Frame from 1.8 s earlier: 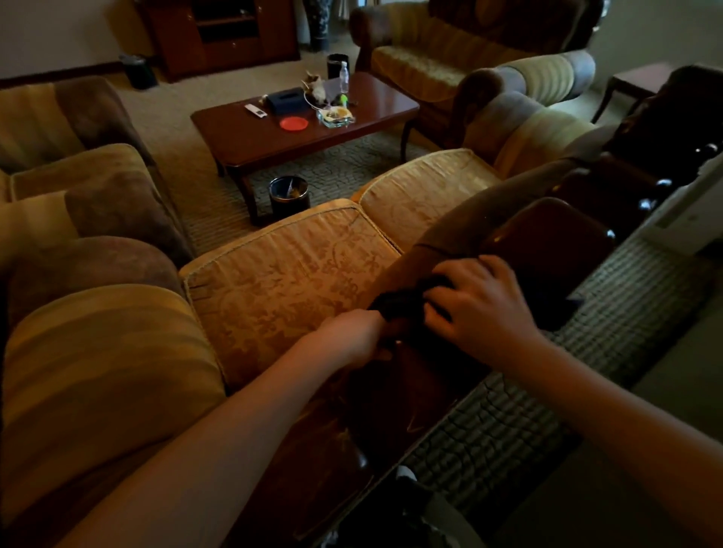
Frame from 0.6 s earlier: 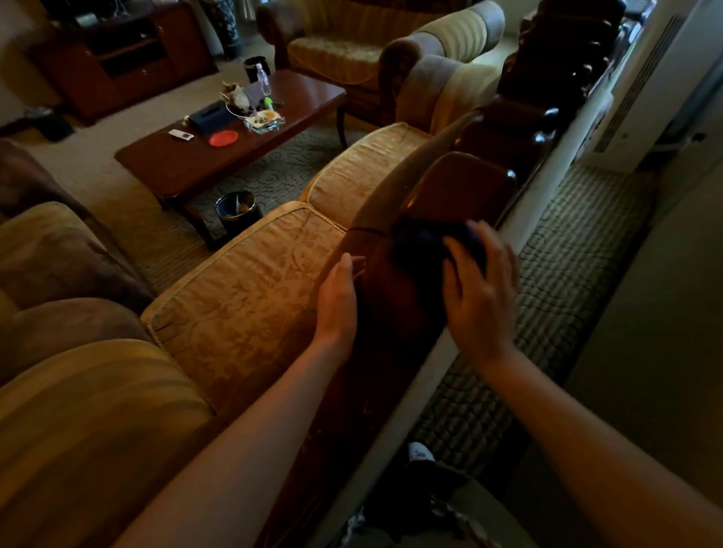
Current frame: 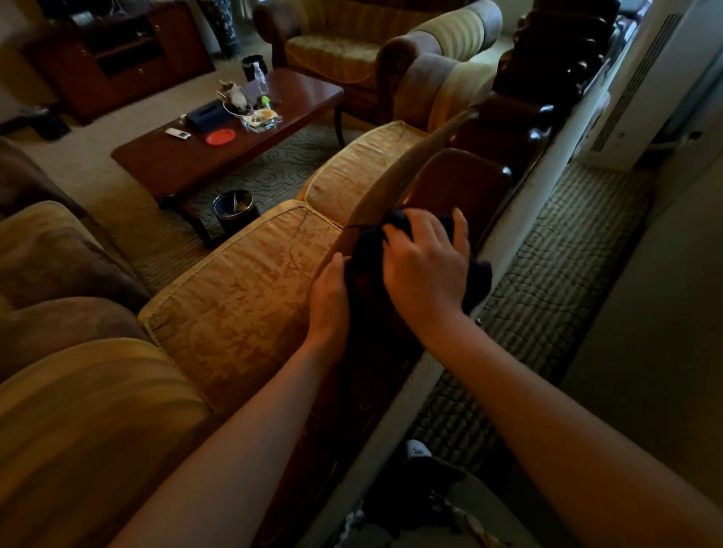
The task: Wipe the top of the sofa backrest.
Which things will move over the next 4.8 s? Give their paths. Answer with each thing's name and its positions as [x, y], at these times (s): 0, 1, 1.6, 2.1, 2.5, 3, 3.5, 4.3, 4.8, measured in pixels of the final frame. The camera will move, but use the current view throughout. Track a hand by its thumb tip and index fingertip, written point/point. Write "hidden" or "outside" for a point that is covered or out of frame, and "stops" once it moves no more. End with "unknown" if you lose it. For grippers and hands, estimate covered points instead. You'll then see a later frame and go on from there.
dark blue cloth: [390, 249] [382, 231] [468, 295] [439, 342] [438, 350] [339, 343] [335, 323] [345, 331] [335, 333]
left hand: [338, 252]/[366, 259] [331, 260]/[356, 267] [337, 266]/[361, 277] [336, 268]/[360, 277] [335, 269]/[359, 276] [296, 356]/[301, 361] [265, 403]/[279, 389] [268, 404]/[287, 392] [267, 408]/[286, 393]
right hand: [392, 239]/[391, 235] [396, 220]/[385, 210] [463, 295]/[460, 285] [423, 343]/[421, 332] [412, 360]/[416, 351] [348, 340]/[339, 333] [259, 382]/[278, 370] [296, 345]/[307, 316] [298, 342]/[310, 313]

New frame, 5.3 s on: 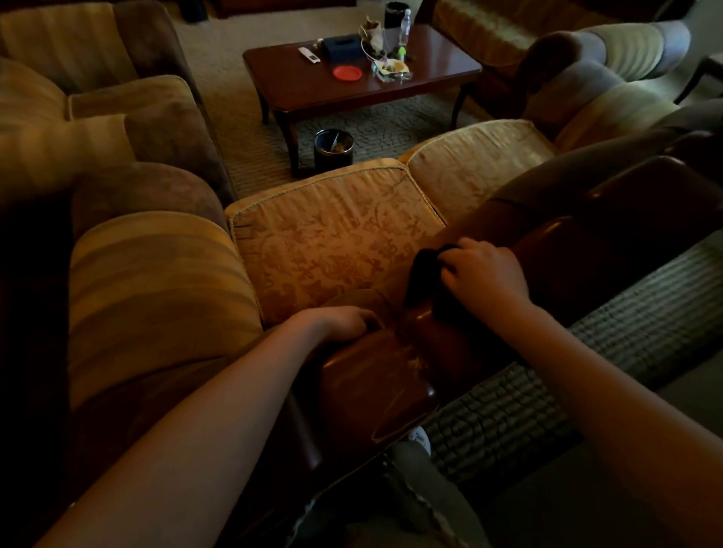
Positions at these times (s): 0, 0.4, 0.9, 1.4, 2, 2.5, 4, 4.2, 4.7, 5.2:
dark blue cloth: [432, 276] [447, 344] [453, 342] [469, 329] [467, 354] [482, 390] [416, 308] [390, 331] [344, 359] [346, 348]
left hand: [367, 335]/[382, 330] [371, 332]/[380, 328] [412, 298]/[436, 295] [430, 298]/[439, 295] [458, 265]/[463, 289] [473, 272]/[471, 294] [399, 284]/[395, 271] [377, 298]/[397, 294] [291, 330]/[306, 322] [288, 332]/[305, 319]
right hand: [441, 259]/[439, 259] [478, 348]/[478, 337] [471, 353]/[465, 344] [485, 331]/[473, 325] [487, 358]/[487, 344] [459, 387]/[459, 387] [471, 282]/[475, 280] [379, 281]/[386, 270] [298, 347]/[310, 345] [312, 339]/[319, 341]

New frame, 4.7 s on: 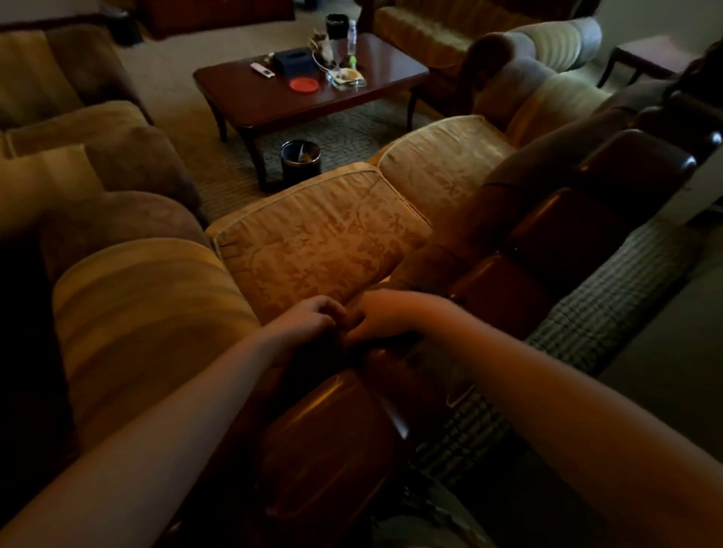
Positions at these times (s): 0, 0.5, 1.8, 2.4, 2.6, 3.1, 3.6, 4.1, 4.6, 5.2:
dark blue cloth: [390, 343] [388, 333] [411, 317] [372, 350] [436, 315] [472, 310] [499, 328] [497, 358] [454, 406] [455, 421]
left hand: [330, 326]/[345, 316] [327, 329]/[343, 314] [329, 334]/[341, 315] [329, 334]/[344, 316] [330, 333]/[347, 318] [363, 297]/[357, 303] [439, 293]/[428, 291] [447, 314]/[427, 288] [445, 314]/[427, 295] [443, 311]/[427, 298]
right hand: [346, 339]/[352, 337] [356, 330]/[360, 332] [316, 347]/[328, 356] [375, 346]/[371, 325] [424, 294]/[430, 274] [438, 274]/[449, 260] [521, 317]/[523, 315] [521, 356]/[510, 357] [455, 409]/[451, 404] [450, 413]/[457, 413]

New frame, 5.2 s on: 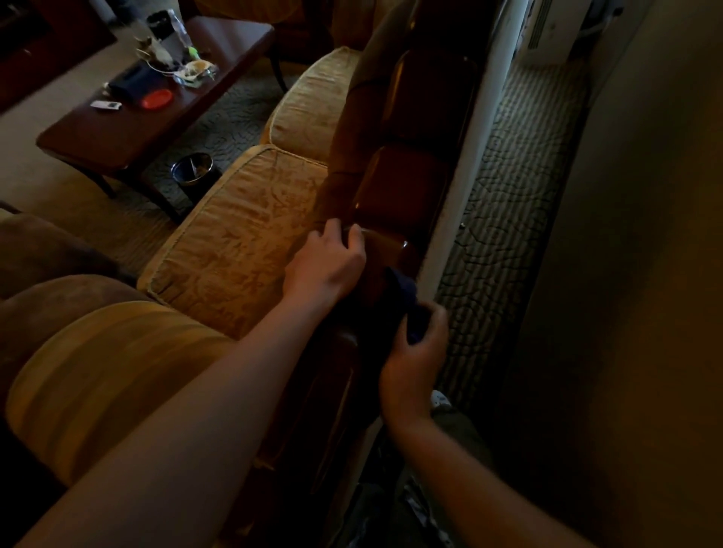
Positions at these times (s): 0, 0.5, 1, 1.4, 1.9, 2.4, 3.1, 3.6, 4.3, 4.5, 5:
dark blue cloth: [404, 307] [369, 206] [328, 281] [282, 349] [269, 369] [265, 400] [310, 327] [243, 364] [262, 406] [323, 352] [314, 340]
left hand: [352, 222]/[339, 222] [238, 263]/[262, 272] [190, 301]/[223, 315] [192, 307]/[227, 324] [152, 354]/[190, 369] [171, 364]/[188, 376] [191, 324]/[201, 323] [177, 301]/[190, 305] [256, 327]/[293, 340] [237, 322]/[275, 349] [233, 319]/[285, 342]
right hand: [396, 303]/[403, 300] [294, 236]/[298, 226] [265, 324]/[273, 289] [213, 387]/[224, 367] [207, 409]/[230, 379] [188, 417]/[213, 394] [241, 362]/[251, 334] [153, 441]/[191, 427] [254, 376]/[270, 350] [329, 344]/[350, 320] [315, 328]/[334, 303]

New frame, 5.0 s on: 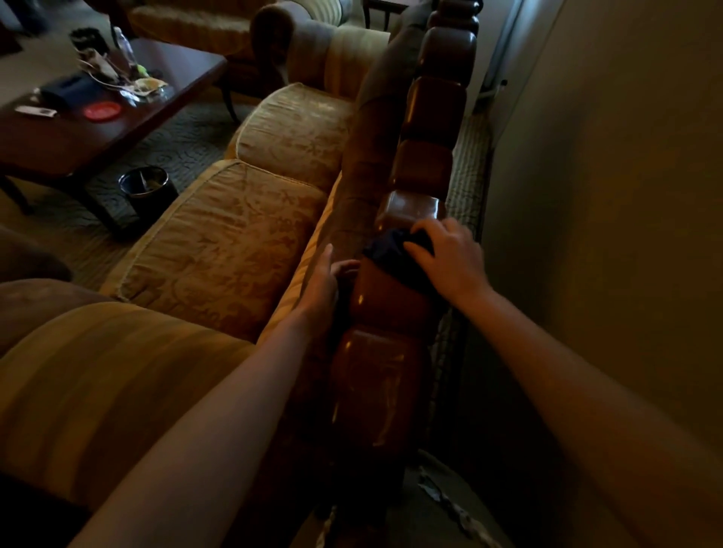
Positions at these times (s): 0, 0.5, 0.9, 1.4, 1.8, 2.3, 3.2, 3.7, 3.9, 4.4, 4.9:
dark blue cloth: [400, 255] [379, 268] [380, 295] [415, 308] [436, 250] [441, 256] [420, 292] [402, 305] [383, 282] [356, 331] [344, 355]
left hand: [335, 245]/[367, 267] [344, 246]/[376, 262] [344, 249]/[375, 261] [356, 250]/[377, 267] [358, 251]/[374, 266] [357, 258]/[388, 274] [317, 250]/[318, 257] [252, 292]/[256, 291] [216, 319]/[226, 318] [215, 366]/[230, 363] [191, 379]/[209, 374]
right hand: [407, 242]/[413, 228] [384, 252]/[387, 234] [361, 270]/[363, 253] [430, 308]/[434, 286] [449, 256]/[446, 244] [439, 258]/[436, 254] [407, 268]/[390, 253] [306, 337]/[302, 331] [304, 325]/[308, 309] [284, 391]/[290, 364] [281, 428]/[284, 395]

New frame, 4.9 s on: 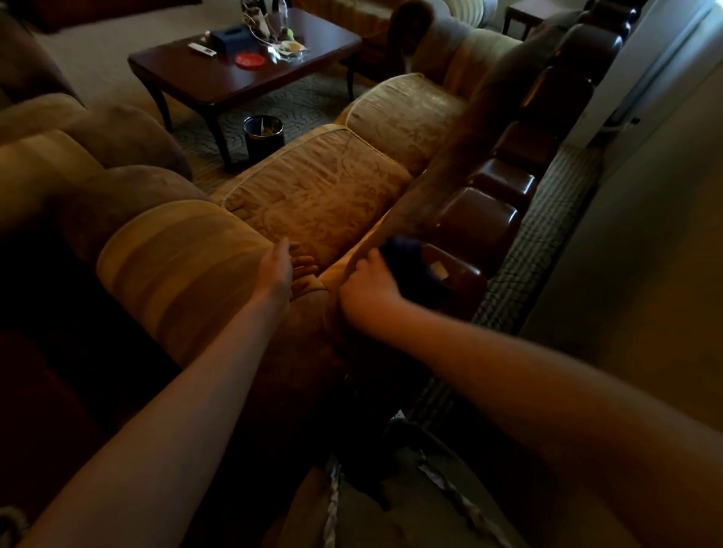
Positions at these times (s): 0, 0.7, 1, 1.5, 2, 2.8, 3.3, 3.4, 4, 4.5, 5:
dark blue cloth: [409, 269] [464, 231] [471, 259] [469, 239] [455, 269] [507, 301] [479, 268] [502, 292] [495, 283] [485, 314] [465, 333]
left hand: [289, 242]/[303, 244] [319, 240]/[335, 245] [359, 230]/[375, 234] [410, 217]/[421, 225] [421, 238]/[413, 242] [423, 239]/[421, 247] stops
right hand: [342, 304]/[349, 286] [398, 236]/[407, 236] [419, 274]/[412, 258] [482, 228]/[498, 208] [488, 252]/[500, 250] [511, 296]/[502, 298] [495, 259]/[525, 262] [511, 285]/[514, 292] [506, 275]/[522, 279] [457, 252]/[494, 235] [403, 286]/[410, 263]

